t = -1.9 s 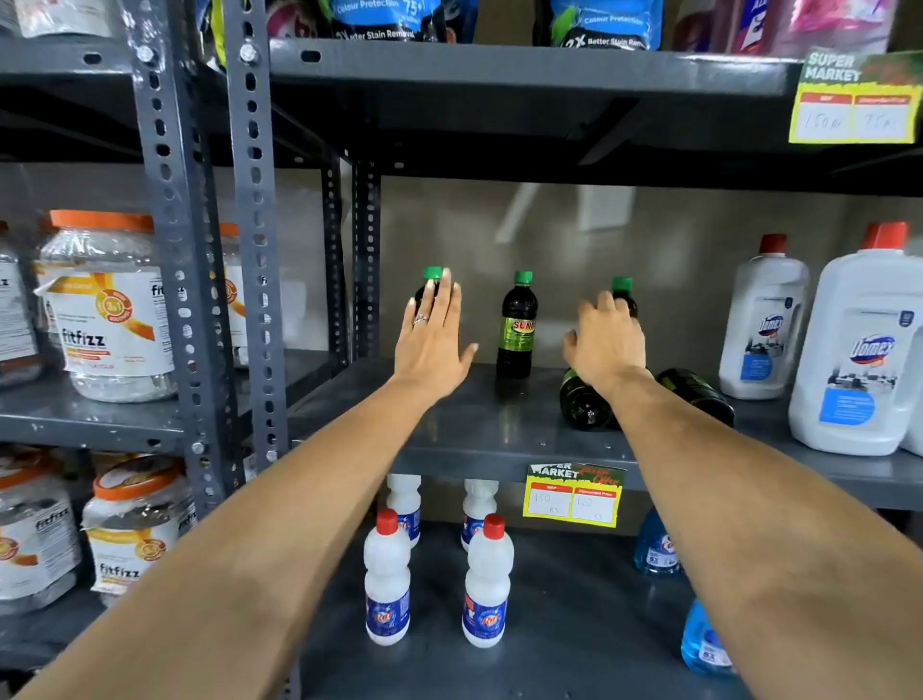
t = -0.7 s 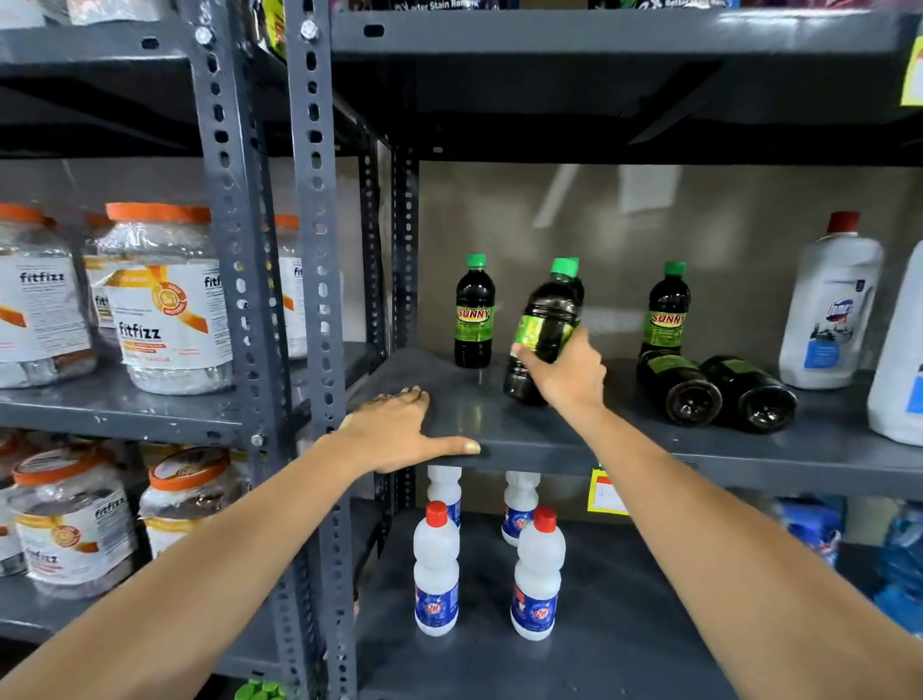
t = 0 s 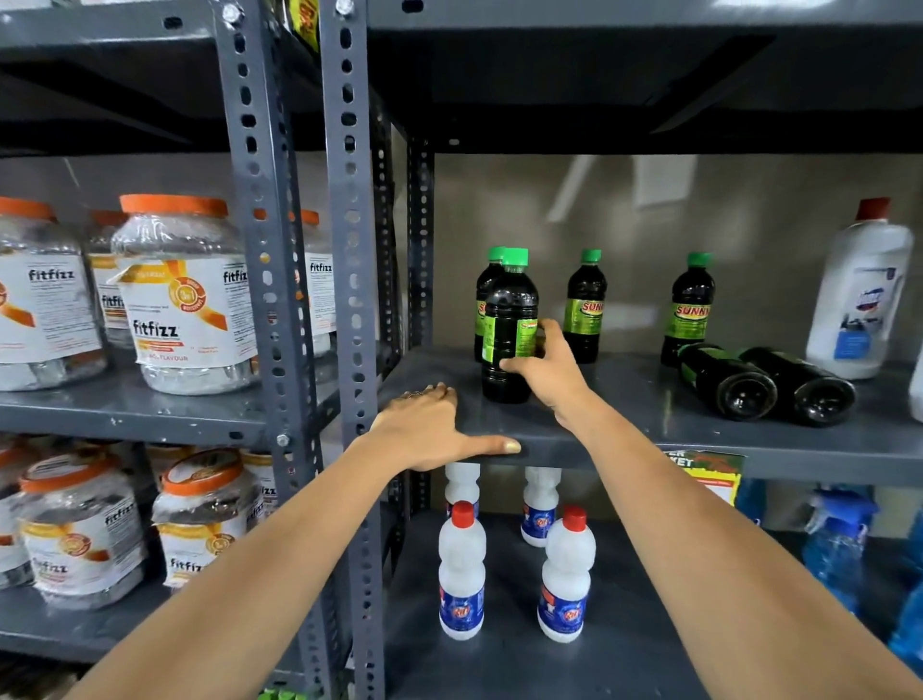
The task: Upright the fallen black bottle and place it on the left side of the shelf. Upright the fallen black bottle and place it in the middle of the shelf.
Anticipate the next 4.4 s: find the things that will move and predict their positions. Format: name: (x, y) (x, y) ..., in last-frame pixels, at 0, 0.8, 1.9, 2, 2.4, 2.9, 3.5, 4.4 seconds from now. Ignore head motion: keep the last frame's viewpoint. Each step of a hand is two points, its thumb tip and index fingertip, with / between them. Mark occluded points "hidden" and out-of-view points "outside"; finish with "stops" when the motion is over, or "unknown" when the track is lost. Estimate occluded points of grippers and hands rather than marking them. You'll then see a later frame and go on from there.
black Sunny bottle with green cap: (724, 380) (724, 380) (724, 380) (724, 380) (728, 381) (683, 339) (634, 330) (618, 328)
left hand: (516, 448)/(454, 386) (517, 447)/(452, 388) (517, 442)/(469, 419) (526, 435)/(491, 424) (646, 460)/(569, 400) (627, 491)/(578, 389) (637, 490)/(571, 395) (634, 488)/(573, 391)
right hand: (496, 364)/(524, 329) (491, 364)/(517, 338) (491, 362)/(517, 338) (533, 332)/(550, 318) (707, 349)/(731, 343) (654, 321)/(682, 335) (607, 354)/(643, 323) (598, 363)/(621, 332)

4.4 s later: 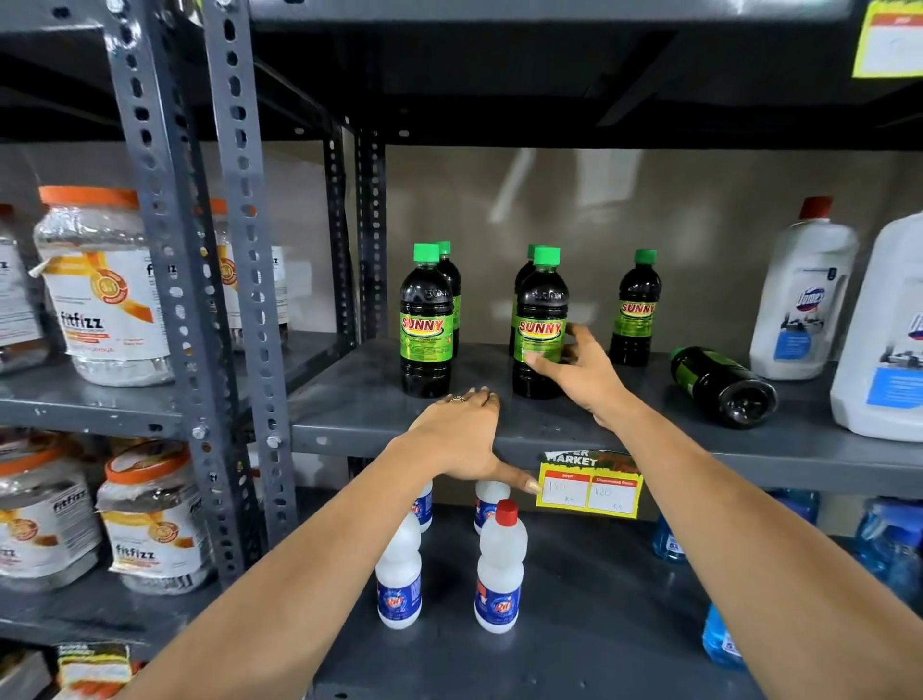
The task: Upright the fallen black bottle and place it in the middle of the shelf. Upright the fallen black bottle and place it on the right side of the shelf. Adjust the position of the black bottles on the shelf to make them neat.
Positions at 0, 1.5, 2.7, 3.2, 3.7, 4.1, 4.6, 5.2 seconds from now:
black Sunny bottle with green cap: (723, 385) (688, 336) (675, 334) (671, 334) (672, 334) (687, 342) stops
left hand: (537, 486)/(497, 388) (666, 492)/(629, 395) (666, 494)/(624, 396) (661, 430)/(619, 403) (564, 380)/(530, 357) (578, 391)/(544, 371) (520, 416)/(484, 390) (417, 456)/(383, 377)
right hand: (525, 360)/(555, 329) (657, 367)/(677, 350) (651, 369)/(671, 344) (647, 369)/(677, 346) (648, 372)/(680, 348) (661, 382)/(697, 356) (703, 354)/(750, 330) (400, 372)/(447, 342)

